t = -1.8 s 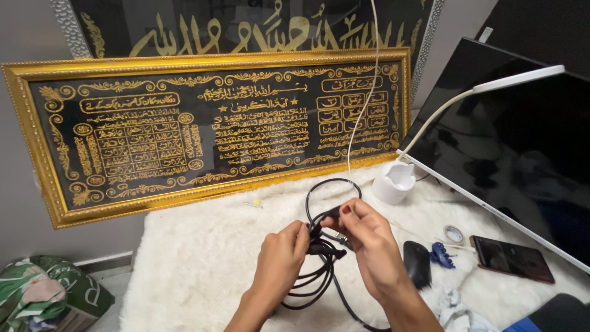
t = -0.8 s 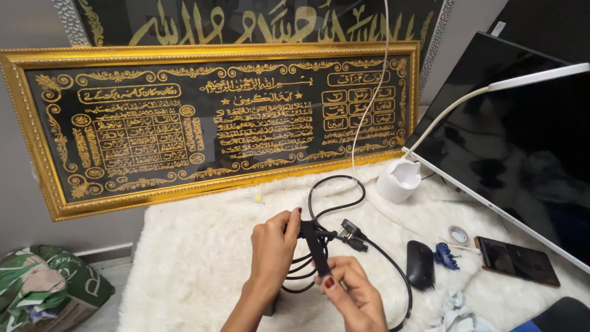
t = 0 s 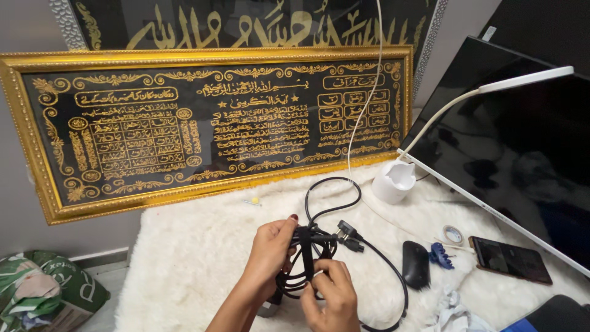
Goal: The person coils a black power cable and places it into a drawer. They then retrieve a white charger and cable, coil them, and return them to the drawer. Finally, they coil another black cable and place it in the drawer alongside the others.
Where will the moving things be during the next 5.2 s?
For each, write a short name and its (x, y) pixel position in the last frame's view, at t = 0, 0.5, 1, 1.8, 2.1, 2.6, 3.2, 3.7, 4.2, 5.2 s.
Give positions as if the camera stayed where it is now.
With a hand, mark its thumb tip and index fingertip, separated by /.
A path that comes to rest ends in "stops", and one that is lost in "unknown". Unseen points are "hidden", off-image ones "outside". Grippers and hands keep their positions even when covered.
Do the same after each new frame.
black coiled power cable with adapter and strap: (299, 260) (297, 260) (296, 261) (293, 262) (300, 276) (301, 270) (303, 269) (304, 275) (304, 266) (304, 272)
left hand: (293, 216)/(299, 239) (289, 216)/(296, 238) (289, 218)/(301, 239) (288, 216)/(299, 237) (303, 228)/(307, 253) (306, 232)/(303, 245) (304, 234)/(302, 245) (310, 238)/(308, 245) (319, 269)/(326, 247) (328, 300)/(321, 283)
right hand: (310, 286)/(312, 284) (304, 288)/(310, 287) (302, 288)/(308, 282) (329, 267)/(326, 258) (326, 226)/(312, 224) (331, 220)/(318, 240) (319, 233)/(300, 230) (316, 225)/(313, 227) (317, 224)/(317, 227) (330, 239)/(327, 240)

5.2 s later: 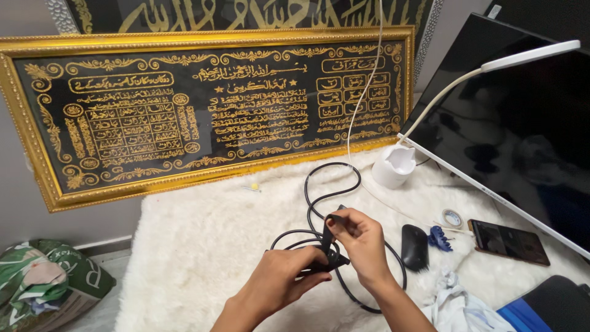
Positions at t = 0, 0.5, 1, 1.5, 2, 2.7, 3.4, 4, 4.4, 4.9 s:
black coiled power cable with adapter and strap: (304, 255) (301, 242) (298, 243) (308, 260) (297, 250) (302, 247) (307, 254) (309, 258) (306, 253) (296, 255)
left hand: (328, 281)/(321, 265) (323, 266)/(307, 262) (323, 262)/(301, 266) (311, 248)/(304, 246) (296, 226)/(291, 230) (300, 222)/(297, 229) (307, 218)/(304, 227) (312, 228)/(306, 229) (310, 221)/(303, 224) (301, 219)/(311, 227)
right hand: (330, 222)/(328, 224) (342, 262)/(338, 256) (347, 274)/(341, 270) (332, 211)/(325, 191) (304, 255)/(317, 236) (330, 236)/(342, 222) (331, 238)/(348, 226) (338, 236)/(345, 216) (341, 237)/(349, 220) (335, 235)/(331, 206)

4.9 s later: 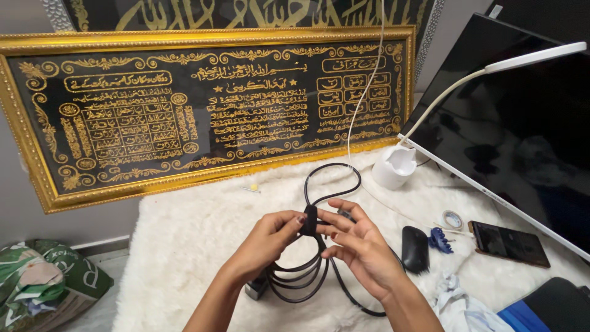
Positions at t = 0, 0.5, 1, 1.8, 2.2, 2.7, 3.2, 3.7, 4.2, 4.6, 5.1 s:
black coiled power cable with adapter and strap: (297, 255) (294, 248) (296, 250) (304, 249) (309, 250) (297, 242) (310, 251) (310, 252) (310, 248) (293, 239) (305, 261)
left hand: (302, 219)/(312, 227) (296, 215)/(302, 222) (304, 216)/(311, 226) (316, 221)/(317, 228) (313, 226)/(314, 219) (321, 253)/(333, 244) (326, 252)/(316, 225) (312, 243)/(301, 225) (314, 236)/(301, 221) (295, 223)/(283, 213) (309, 234)/(309, 227)
right hand: (336, 236)/(332, 207) (311, 248)/(301, 238) (313, 237)/(306, 239) (320, 232)/(318, 237) (330, 240)/(334, 251) (376, 207)/(388, 219) (345, 190)/(326, 194) (378, 199)/(356, 195) (318, 254)/(320, 247) (366, 263)/(363, 270) (421, 235)/(416, 214)

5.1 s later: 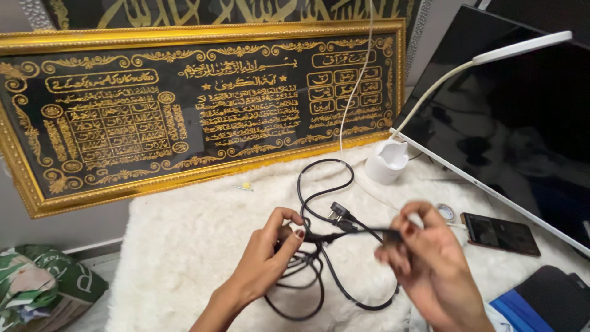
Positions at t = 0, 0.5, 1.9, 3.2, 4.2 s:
black coiled power cable with adapter and strap: (296, 261) (284, 255) (304, 263) (298, 247) (306, 253)
left hand: (300, 233)/(300, 227) (273, 225)/(273, 215) (285, 231)/(297, 229) (272, 210)/(289, 213) (289, 221)/(302, 224)
right hand: (410, 232)/(406, 210) (382, 242)/(366, 238) (321, 314)/(322, 175) (325, 219)/(316, 207) (316, 234)/(320, 218)

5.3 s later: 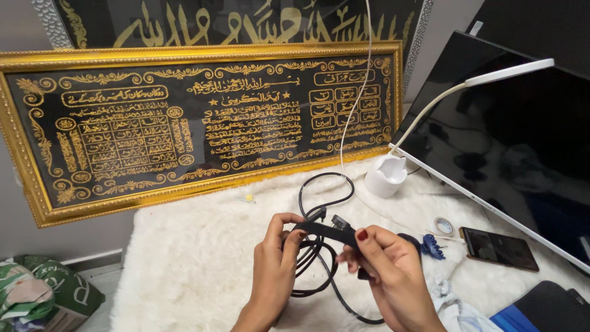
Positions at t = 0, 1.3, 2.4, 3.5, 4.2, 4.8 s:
black coiled power cable with adapter and strap: (305, 256) (320, 252) (330, 266) (314, 262) (308, 258) (308, 256)
left hand: (299, 229)/(299, 222) (317, 233)/(314, 232) (342, 265)/(327, 253) (321, 240)/(324, 240) (303, 230)/(307, 229) (310, 233)/(310, 224)
right hand: (362, 234)/(348, 245) (319, 268)/(314, 276) (333, 263)/(328, 254) (317, 256)/(309, 253) (353, 259)/(353, 239) (332, 231)/(332, 236)

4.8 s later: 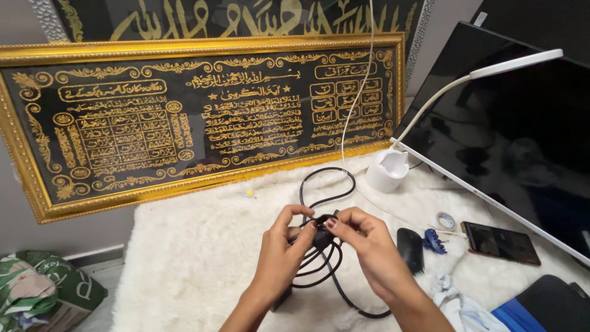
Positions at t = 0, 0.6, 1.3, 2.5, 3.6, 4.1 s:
black coiled power cable with adapter and strap: (309, 251) (307, 247) (313, 244) (295, 242) (288, 251) (302, 255)
left hand: (311, 227)/(311, 218) (307, 220)/(308, 215) (319, 229)/(316, 227) (310, 237)/(299, 221) (275, 207)/(279, 229) (297, 224)/(305, 245)
right hand: (333, 225)/(334, 231) (329, 241)/(328, 242) (340, 233)/(334, 234) (321, 198)/(322, 209) (300, 261)/(295, 272) (305, 252)/(298, 257)

